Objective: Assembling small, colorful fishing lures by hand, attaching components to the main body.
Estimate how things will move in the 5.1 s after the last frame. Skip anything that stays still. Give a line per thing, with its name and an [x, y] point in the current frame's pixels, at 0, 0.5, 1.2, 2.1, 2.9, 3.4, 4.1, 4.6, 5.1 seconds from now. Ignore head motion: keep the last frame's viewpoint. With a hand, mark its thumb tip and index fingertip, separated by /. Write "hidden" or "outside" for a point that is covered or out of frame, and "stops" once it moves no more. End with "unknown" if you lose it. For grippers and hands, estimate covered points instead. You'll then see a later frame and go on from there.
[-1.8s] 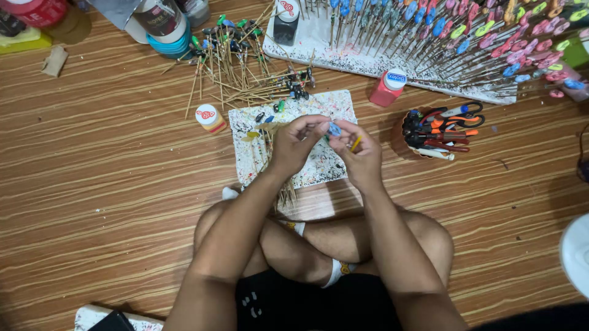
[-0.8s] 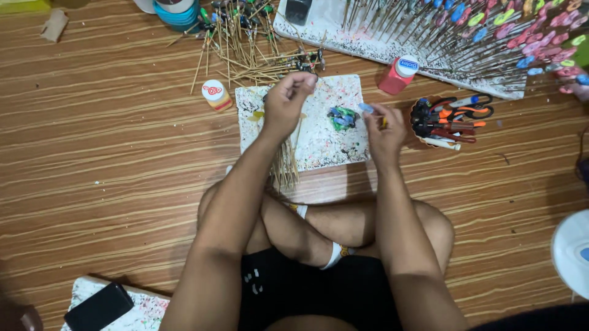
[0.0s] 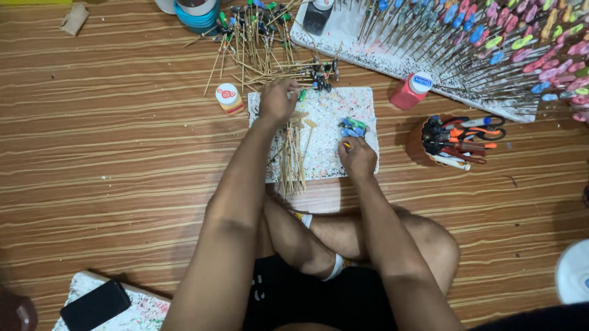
thin yellow hand tool: [347, 144] [352, 140] [369, 134] [365, 143] [355, 137] [349, 133] [348, 142] [344, 143] [354, 152]
small green slipper-shaped piece: [302, 95] [306, 95] [293, 63] [332, 146] [338, 130] [341, 131] [343, 139] [338, 138] [342, 145]
wooden skewer with tan tip: hidden hidden hidden [411, 133] [368, 113] [384, 105] [407, 151] [385, 178] [364, 203]
left hand: [295, 96]/[295, 88] [303, 101]/[298, 96] [294, 67]/[289, 60] [332, 133]/[338, 123] [338, 132]/[338, 114] [341, 136]/[341, 119] [340, 145]/[345, 131] [334, 141]/[337, 128] [336, 149]/[347, 139]
right hand: [341, 144]/[343, 143] [343, 138]/[344, 136] [352, 131]/[354, 127] [352, 143]/[354, 135] [357, 138]/[358, 128] [350, 137]/[350, 135] [351, 147]/[348, 144] [346, 147]/[345, 147] [346, 155]/[345, 147]

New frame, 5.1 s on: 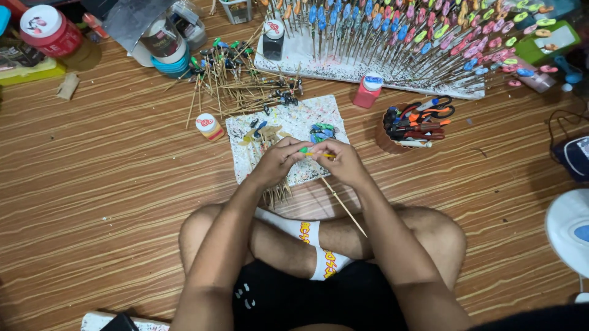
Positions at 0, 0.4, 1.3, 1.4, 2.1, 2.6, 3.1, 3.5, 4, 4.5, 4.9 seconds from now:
wooden skewer with tan tip: [339, 200] [339, 200] [338, 162] [362, 159] [342, 193] [335, 182] [329, 171] [321, 190] [299, 156] [287, 154] [304, 152]
left hand: [303, 156]/[311, 144] [303, 156]/[310, 149] [305, 151]/[309, 142] [304, 149]/[303, 140] [314, 159]/[317, 138] [312, 156]/[316, 157] [307, 152]/[303, 143] [308, 157]/[304, 148] [310, 156]/[306, 155] [305, 147]/[296, 142] [308, 157]/[312, 139]
right hand: [314, 159]/[312, 153] [318, 162]/[316, 166] [309, 155]/[313, 153] [309, 154]/[314, 149] [318, 155]/[320, 149] [319, 150]/[315, 156] [304, 156]/[305, 140] [308, 155]/[307, 148] [309, 157]/[316, 164] [310, 153]/[318, 123] [317, 157]/[309, 149]

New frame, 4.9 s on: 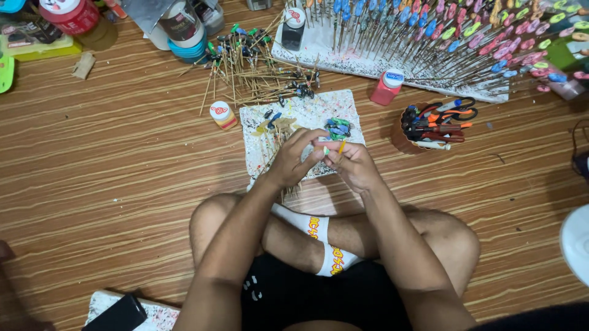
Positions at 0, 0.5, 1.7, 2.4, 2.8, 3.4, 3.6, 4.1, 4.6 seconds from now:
thin yellow hand tool: [341, 147] [340, 150] [340, 141] [363, 133] [347, 142] [340, 145] [339, 144] [331, 153] [332, 157]
small green slipper-shaped piece: [326, 151] [331, 154] [331, 147] [349, 137] [332, 141] [325, 146] [326, 144] [323, 155] [324, 161]
wooden skewer with tan tip: [318, 147] [321, 152] [318, 144] [273, 152] hidden hidden hidden hidden hidden
left hand: [322, 152]/[327, 133] [332, 162]/[332, 150] [322, 150]/[324, 138] [273, 121]/[266, 121] [332, 148]/[327, 141] [323, 148]/[322, 143] [326, 153]/[321, 143] [324, 161]/[318, 151] [319, 159]/[314, 152]
right hand: [330, 152]/[322, 143] [329, 153]/[330, 151] [334, 150]/[329, 144] [350, 137]/[353, 135] [332, 146]/[334, 141] [328, 149]/[327, 146] [331, 150]/[325, 145] [326, 158]/[322, 154] [331, 162]/[322, 157]

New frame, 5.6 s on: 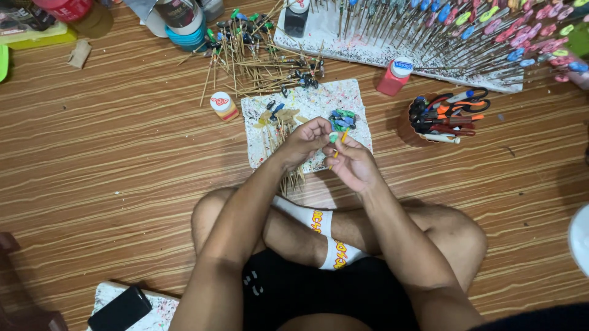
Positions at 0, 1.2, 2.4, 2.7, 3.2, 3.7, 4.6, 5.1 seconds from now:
thin yellow hand tool: [341, 142] [358, 140] [357, 136] [352, 138] [362, 132] stops
small green slipper-shaped piece: [333, 138] [338, 132] [333, 134] [331, 135] [330, 124] [335, 127] stops
left hand: [333, 136]/[332, 131] [333, 133]/[334, 130] [328, 132]/[330, 129] [327, 132]/[328, 131] [320, 127]/[323, 123] [334, 136]/[331, 124] stops
right hand: [337, 139]/[331, 134] [334, 134]/[335, 125] [330, 141]/[337, 136] [332, 140]/[335, 134] [346, 133]/[344, 130] [340, 133]/[341, 128] [345, 129]/[342, 126] [342, 131]/[340, 121]

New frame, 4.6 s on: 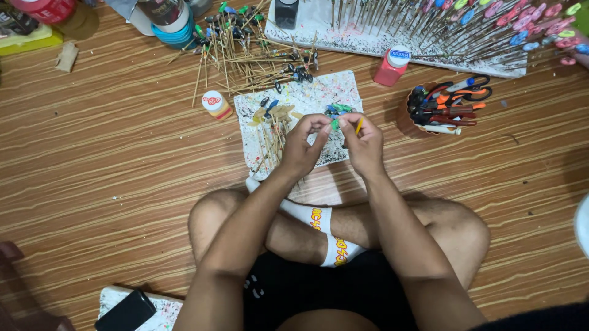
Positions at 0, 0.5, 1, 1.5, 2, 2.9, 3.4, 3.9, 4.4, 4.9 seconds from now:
right hand: [342, 122]/[339, 119] [340, 123]/[337, 114] [335, 126]/[336, 119] [338, 126]/[335, 121] [334, 130]/[332, 114] [340, 131]/[337, 122] [342, 131]/[338, 124] [343, 127]/[337, 120] [342, 125]/[338, 123] [332, 132]/[335, 120]

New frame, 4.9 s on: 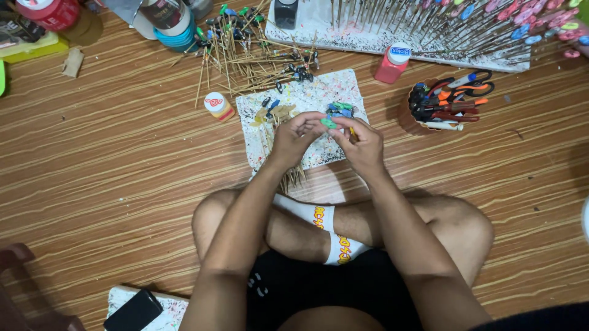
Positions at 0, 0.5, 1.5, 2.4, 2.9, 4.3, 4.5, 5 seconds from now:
thin yellow hand tool: [352, 133] [356, 136] [377, 114] [352, 126] [345, 127] [301, 84] [318, 98] [331, 126]
small green slipper-shaped piece: [329, 123] [329, 122] [359, 105] [342, 125] [335, 120] hidden hidden hidden
black slipper-shaped piece on skewer: [279, 86] [279, 86] [279, 86] [279, 86] [279, 86] [284, 90] [301, 105] [324, 125]
left hand: [327, 130]/[326, 116] [322, 124]/[323, 116] [310, 113]/[310, 101] [302, 128]/[303, 120] [296, 119]/[296, 111] [261, 88]/[261, 77] [294, 98]/[295, 84] [330, 132]/[327, 115]
right hand: [330, 131]/[333, 119] [335, 126]/[334, 120] [360, 112]/[364, 102] [345, 134]/[347, 131] [338, 133]/[339, 131] [290, 89]/[288, 88] [306, 105]/[304, 99] [340, 132]/[333, 125]

